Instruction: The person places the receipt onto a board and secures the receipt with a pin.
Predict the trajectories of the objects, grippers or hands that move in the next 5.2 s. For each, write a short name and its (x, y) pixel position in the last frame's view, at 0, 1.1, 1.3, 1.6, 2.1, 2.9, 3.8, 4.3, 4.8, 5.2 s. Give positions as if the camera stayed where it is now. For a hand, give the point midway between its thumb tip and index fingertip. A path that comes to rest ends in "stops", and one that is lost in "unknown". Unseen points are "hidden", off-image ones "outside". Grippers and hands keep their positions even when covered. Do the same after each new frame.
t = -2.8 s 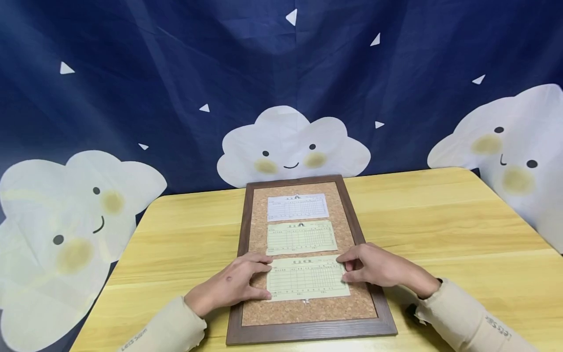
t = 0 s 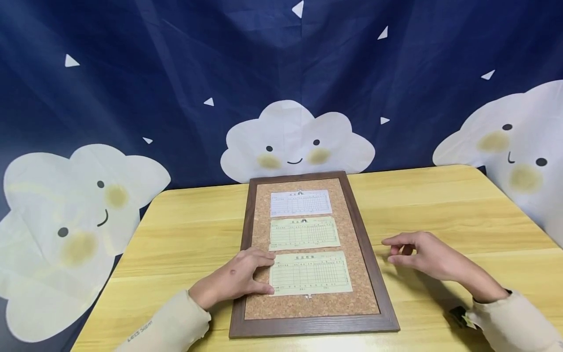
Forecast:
small metal push pin: hidden (406, 257) (406, 257) (406, 257) (406, 257) (403, 259) (400, 258) (395, 250) (385, 248) (378, 246)
right hand: (386, 253) (407, 264) (406, 264) (403, 263) (403, 263) (404, 264) (401, 262) (396, 255) (385, 250) (378, 248)

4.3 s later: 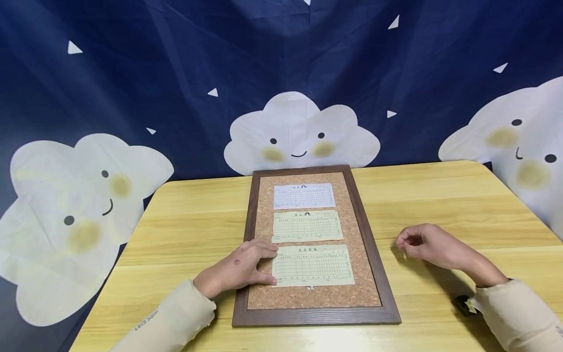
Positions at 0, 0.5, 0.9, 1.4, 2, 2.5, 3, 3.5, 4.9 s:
small metal push pin: (398, 245) (389, 242) (381, 241) (376, 240) (371, 242) (366, 244) (361, 241) (354, 237) (325, 237)
right hand: (399, 250) (388, 245) (381, 243) (378, 244) (372, 246) (368, 247) (362, 245) (354, 241) (326, 241)

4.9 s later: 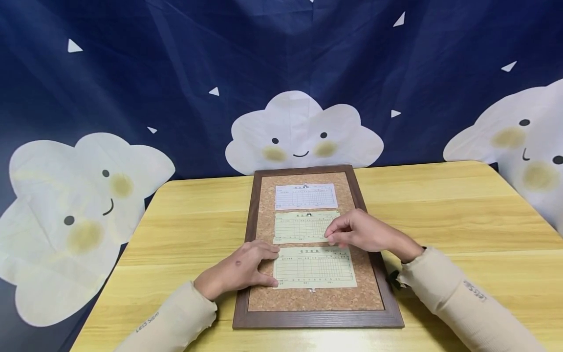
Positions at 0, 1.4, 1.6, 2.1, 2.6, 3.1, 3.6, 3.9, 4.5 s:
small metal push pin: (327, 239) (316, 243) (313, 244) (310, 242) (309, 241) (307, 246) stops
right hand: (328, 242) (317, 246) (314, 245) (310, 244) (309, 244) (309, 249) stops

